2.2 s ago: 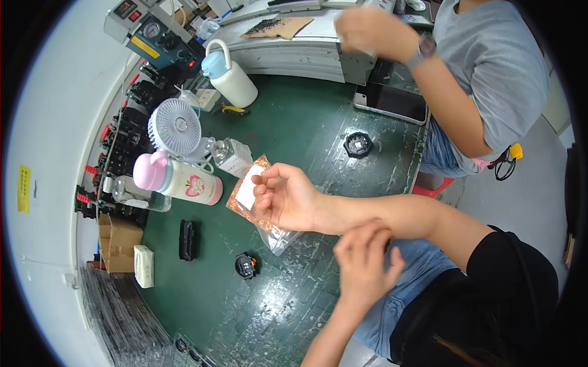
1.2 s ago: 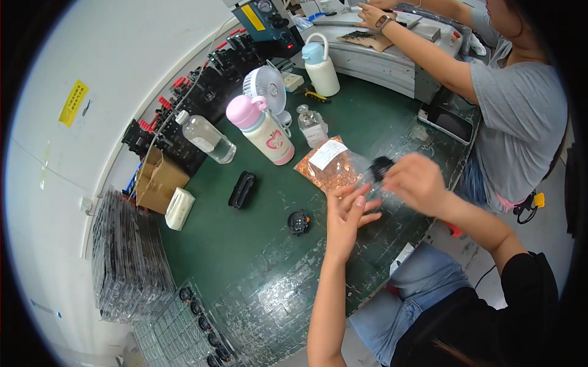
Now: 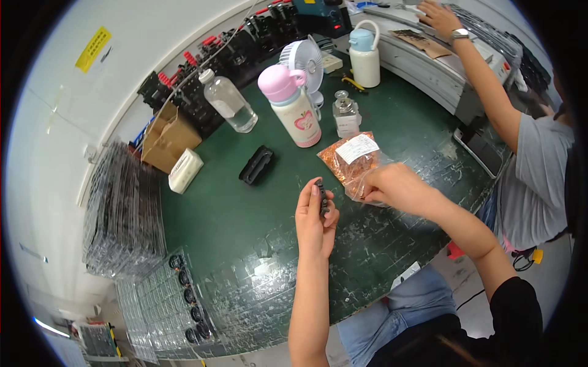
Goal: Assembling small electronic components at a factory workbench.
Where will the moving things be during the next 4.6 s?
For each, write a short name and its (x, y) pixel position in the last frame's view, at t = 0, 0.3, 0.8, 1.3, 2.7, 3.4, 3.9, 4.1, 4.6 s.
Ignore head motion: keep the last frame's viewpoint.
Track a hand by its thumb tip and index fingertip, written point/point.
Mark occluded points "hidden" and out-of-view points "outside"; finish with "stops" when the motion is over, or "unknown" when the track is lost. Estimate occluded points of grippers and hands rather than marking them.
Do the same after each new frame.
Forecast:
black round watch case: (322, 198) (328, 202) (332, 203) (332, 205) (328, 207) (339, 213) (340, 214) (334, 218) (307, 213)
small orange button ring: hidden (341, 178) (341, 195) (342, 200) hidden (338, 204) (334, 203) (335, 207) hidden
left hand: (310, 188)/(317, 178) (318, 190)/(324, 182) (328, 191)/(330, 183) (328, 191)/(330, 182) (329, 193)/(323, 179) (339, 206)/(353, 206) (343, 207)/(353, 206) (331, 203)/(345, 201) (297, 200)/(299, 199)
right hand: (371, 199)/(371, 190) (347, 179)/(347, 176) (349, 192)/(345, 189) (350, 197)/(346, 193) (348, 205)/(353, 195) (349, 214)/(342, 198) (347, 211)/(342, 200) (347, 215)/(339, 198) (353, 196)/(331, 160)

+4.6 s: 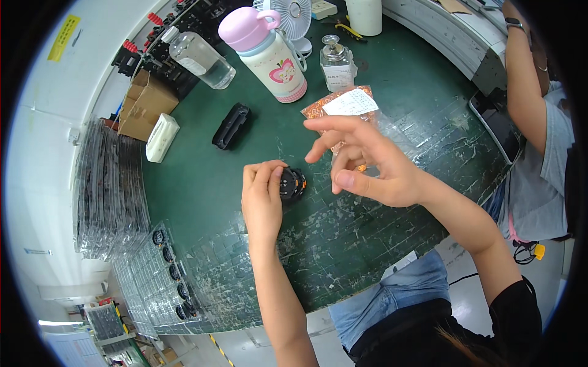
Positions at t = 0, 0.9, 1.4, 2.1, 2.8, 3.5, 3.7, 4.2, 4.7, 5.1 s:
left hand: (276, 167)/(280, 165) (309, 191)/(275, 161) (302, 185)/(269, 159) (347, 184)/(347, 164) (429, 207)/(440, 156) (445, 195)/(444, 157) (443, 195)/(445, 156) (432, 190)/(448, 160) (431, 190)/(445, 163) (428, 186)/(445, 163)
right hand: (342, 176)/(315, 123) (376, 166)/(384, 160) (380, 152)/(365, 144) (353, 161)/(357, 153) (338, 124)/(327, 132) stops

